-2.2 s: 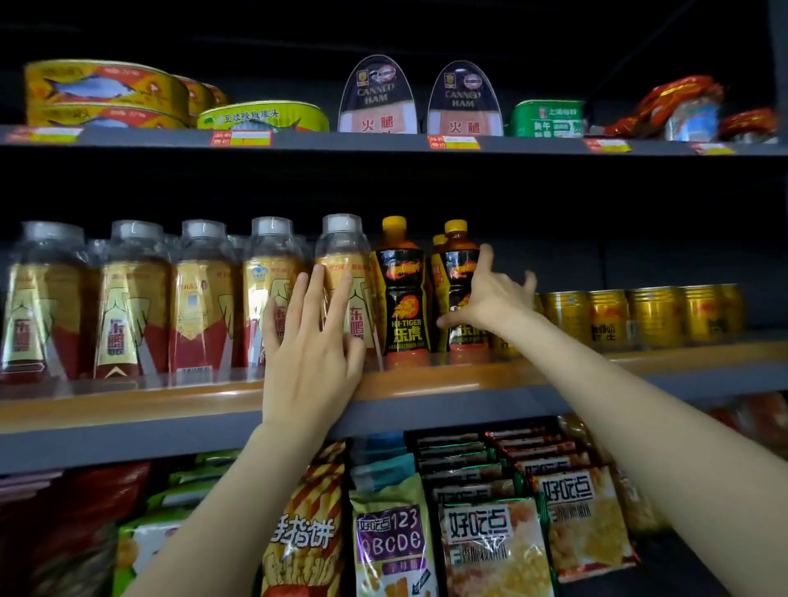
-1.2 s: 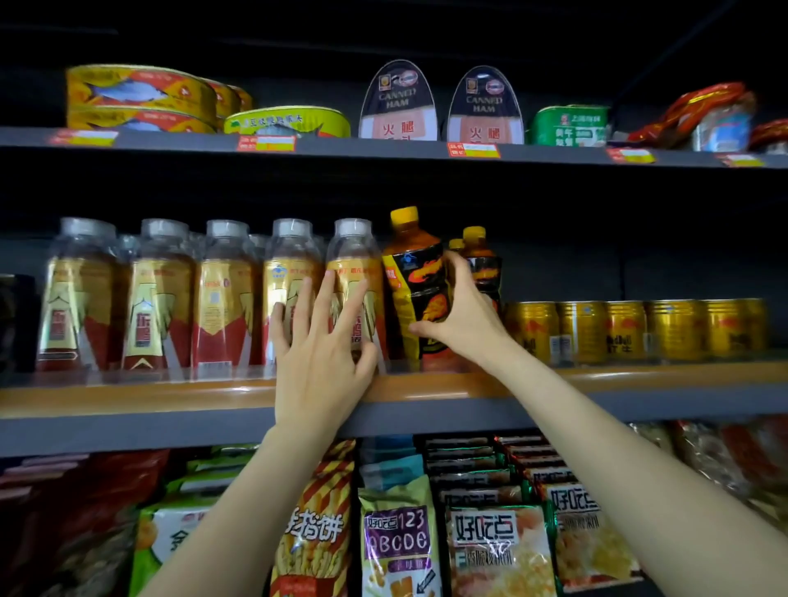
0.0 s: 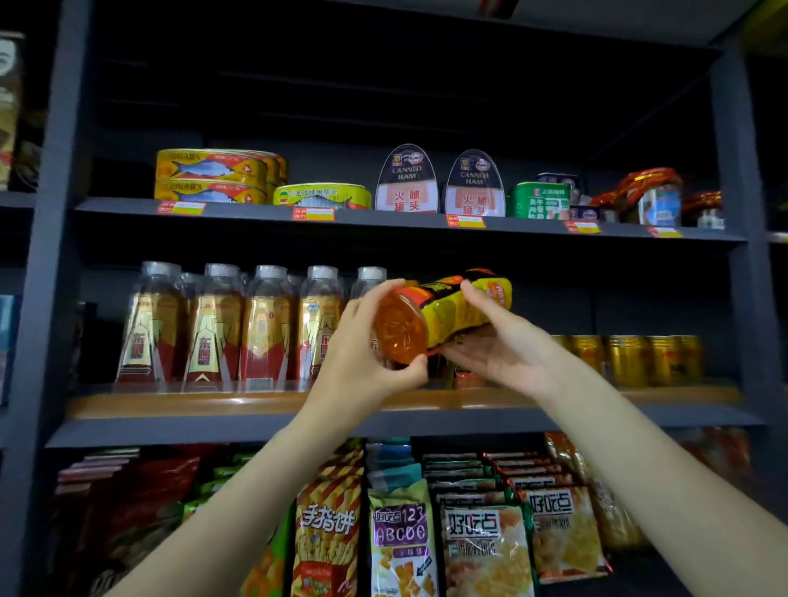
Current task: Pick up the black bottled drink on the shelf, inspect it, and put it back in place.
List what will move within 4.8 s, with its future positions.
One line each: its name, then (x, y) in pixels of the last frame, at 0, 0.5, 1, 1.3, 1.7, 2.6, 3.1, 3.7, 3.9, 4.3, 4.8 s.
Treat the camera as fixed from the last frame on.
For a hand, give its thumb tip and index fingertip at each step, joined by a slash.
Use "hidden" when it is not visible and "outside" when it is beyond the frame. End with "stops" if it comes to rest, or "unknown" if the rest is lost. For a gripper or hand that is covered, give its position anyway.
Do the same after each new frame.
black Hi-Tiger bottle with yellow cap: (443, 313) (457, 305) (473, 321) (483, 301) (481, 312) (480, 327) (501, 337) (701, 335) outside outside (766, 330)
left hand: (435, 358)/(407, 280) (448, 328)/(413, 274) (446, 369)/(437, 306) (440, 337)/(435, 320) (440, 359)/(426, 297) (439, 401)/(428, 348) (485, 362)/(452, 293) (564, 345)/(562, 311) (641, 347)/(638, 314) (724, 372)/(681, 327) (679, 380)/(636, 350)
right hand: (453, 292)/(448, 306) (469, 293)/(462, 303) (482, 297)/(477, 302) (491, 286)/(481, 278) (488, 293)/(493, 297) (481, 338)/(498, 280) (523, 324)/(513, 331) (677, 344)/(716, 272) (755, 315)/outside outside (739, 325)/(766, 290)

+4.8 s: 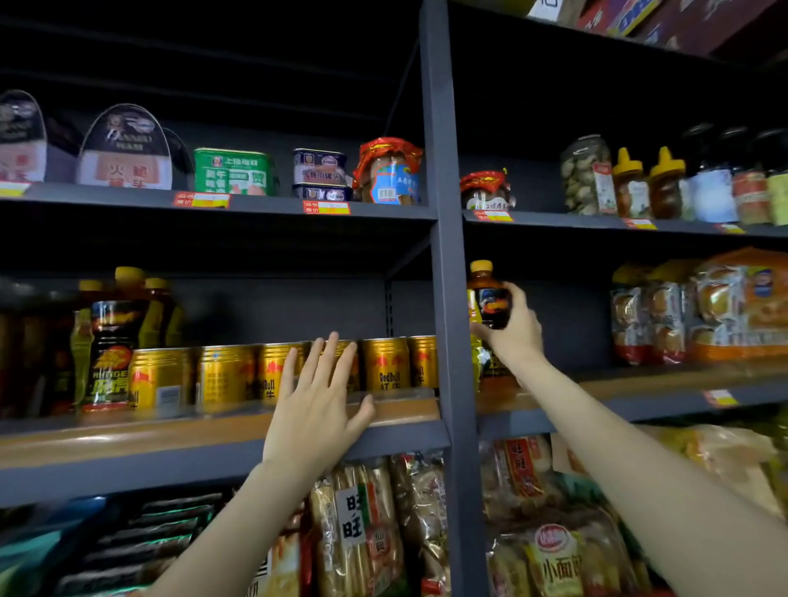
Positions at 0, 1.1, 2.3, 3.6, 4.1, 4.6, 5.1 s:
black Hi-Tiger bottle with yellow cap: (84, 345) (84, 345) outside outside outside outside outside
left hand: (367, 394)/(344, 358) outside outside outside outside outside outside
right hand: (466, 321)/(501, 278) outside outside outside/(45, 305) outside/(27, 353) outside/(47, 251) outside/(63, 309)

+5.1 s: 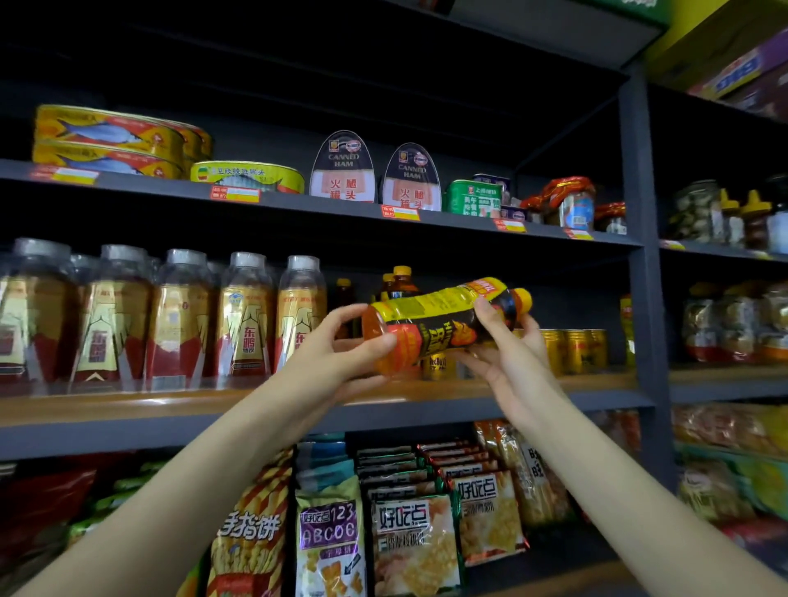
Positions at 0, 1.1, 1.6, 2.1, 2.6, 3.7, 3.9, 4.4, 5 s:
black Hi-Tiger bottle with yellow cap: (443, 324) (488, 333) (668, 335) (734, 293) (679, 328) hidden hidden hidden hidden
black Hi-Tiger bottle with yellow cap: (343, 303) (343, 303) (343, 303) (343, 303) (343, 303) (343, 303) (343, 303) (343, 332) (357, 319)
left hand: (400, 347)/(382, 303) (377, 364)/(392, 357) (538, 361)/(550, 357) (614, 343)/(591, 316) (602, 348)/(571, 334) (313, 343)/(315, 299) stops
right hand: (477, 305)/(485, 300) (470, 363)/(513, 277) (691, 306)/(678, 299) (714, 287)/(760, 258) (662, 317)/(681, 292) (335, 322)/(352, 274) (327, 297)/(348, 266) (337, 309)/(337, 278) (337, 324)/(348, 254)

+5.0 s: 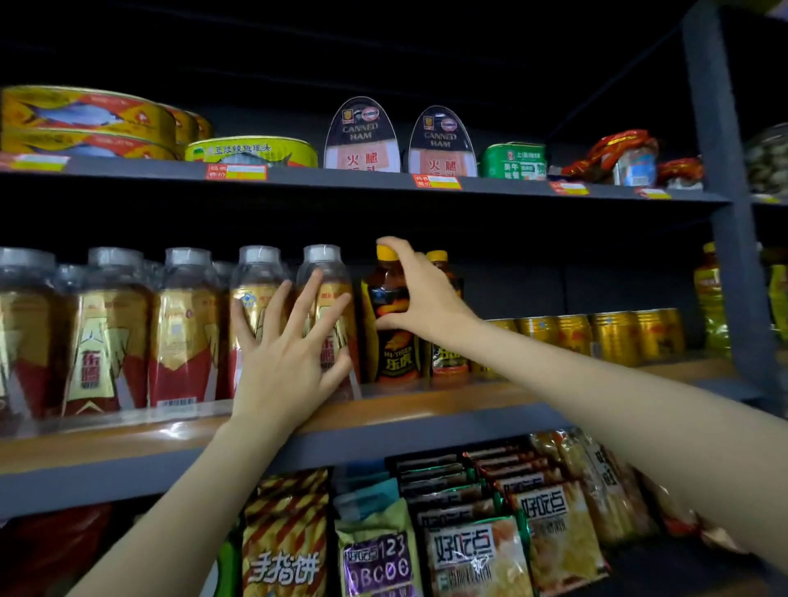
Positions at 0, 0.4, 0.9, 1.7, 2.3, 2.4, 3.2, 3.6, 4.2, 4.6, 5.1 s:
black Hi-Tiger bottle with yellow cap: (393, 314) (450, 294) (490, 307) (513, 336) (494, 327) (498, 321) (504, 336) (507, 316) (502, 294) (429, 312) (395, 319)
left hand: (345, 346)/(342, 300) (340, 339)/(338, 297) (467, 339)/(415, 265) (453, 374)/(443, 345) (449, 387)/(412, 304) (429, 360)/(402, 313) (468, 434)/(425, 358) (446, 364)/(435, 340) (429, 355)/(434, 322) (352, 347)/(356, 321) (354, 349)/(354, 321)
right hand: (368, 322)/(376, 238) (444, 289)/(511, 206) (536, 296)/(553, 289) (537, 327)/(610, 262) (526, 328)/(538, 290) (530, 326)/(546, 283) (540, 334)/(553, 280) (540, 315)/(546, 274) (501, 313)/(566, 226) (403, 312)/(432, 244) (395, 355)/(394, 263)

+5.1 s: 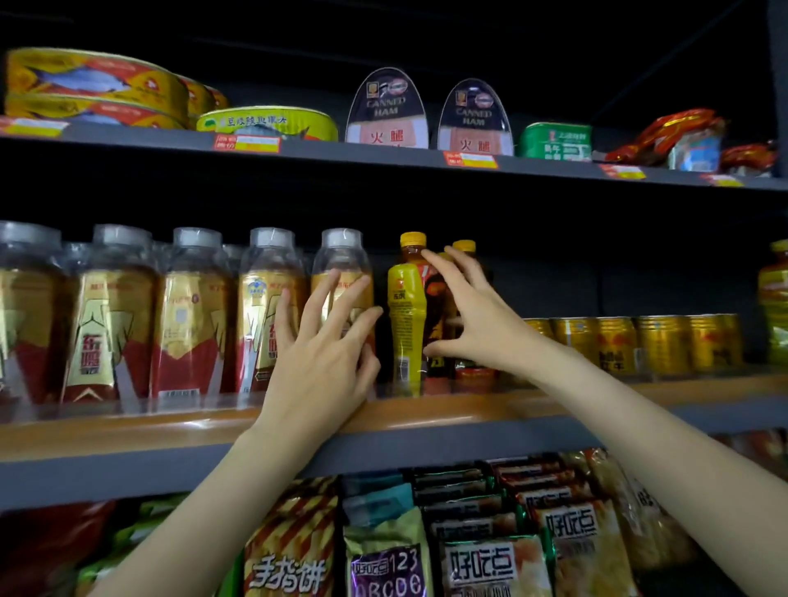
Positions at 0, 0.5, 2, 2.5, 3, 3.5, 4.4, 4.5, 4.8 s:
black Hi-Tiger bottle with yellow cap: hidden hidden outside outside outside (417, 301) (405, 316) stops
left hand: (371, 346)/(371, 313) (367, 343)/(370, 312) (694, 342)/(650, 319) (704, 334)/(666, 309) (533, 316)/(510, 270) (342, 346)/(337, 290) stops
right hand: (415, 353)/(418, 251) (411, 318)/(387, 261) outside outside (729, 229)/outside (386, 323)/(432, 232) (402, 345)/(393, 255) (403, 345)/(393, 261) (407, 338)/(396, 261)

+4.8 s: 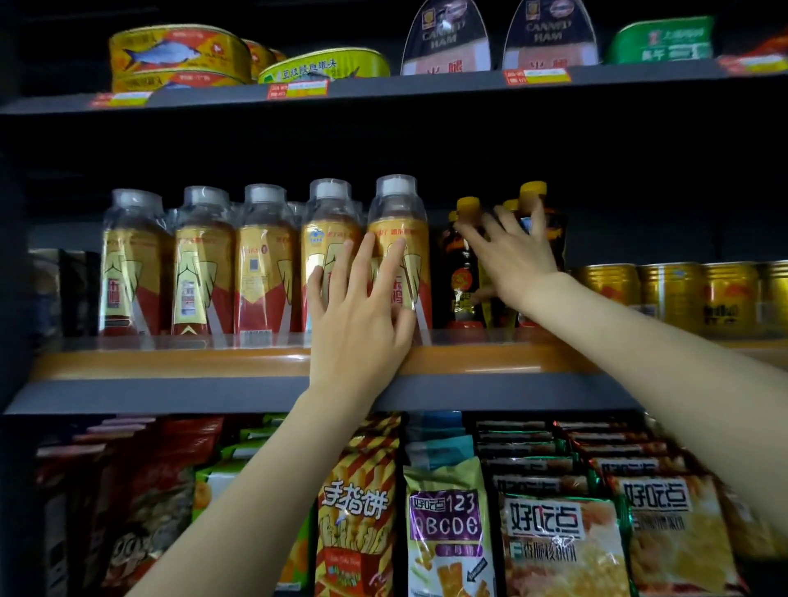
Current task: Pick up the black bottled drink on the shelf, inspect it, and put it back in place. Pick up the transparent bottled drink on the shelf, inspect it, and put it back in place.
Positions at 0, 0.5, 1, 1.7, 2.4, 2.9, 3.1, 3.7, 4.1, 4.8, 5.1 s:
black Hi-Tiger bottle with yellow cap: outside outside outside outside (704, 161) (473, 261) (482, 256) (469, 259) stops
left hand: (400, 297)/(393, 240) (510, 298)/(501, 257) outside outside (489, 281)/(477, 217) (362, 297)/(361, 236) (361, 296)/(362, 240) (360, 294)/(359, 241) (461, 274)/(464, 205) (505, 297)/(454, 225) (499, 297)/(461, 225)
right hand: (468, 291)/(456, 210) (745, 252)/(727, 182) outside outside (647, 213)/(741, 125) (438, 283)/(510, 195) (444, 287)/(517, 193) (470, 303)/(500, 224) (501, 268)/(547, 192) (506, 263)/(553, 194) (508, 262)/(559, 192)

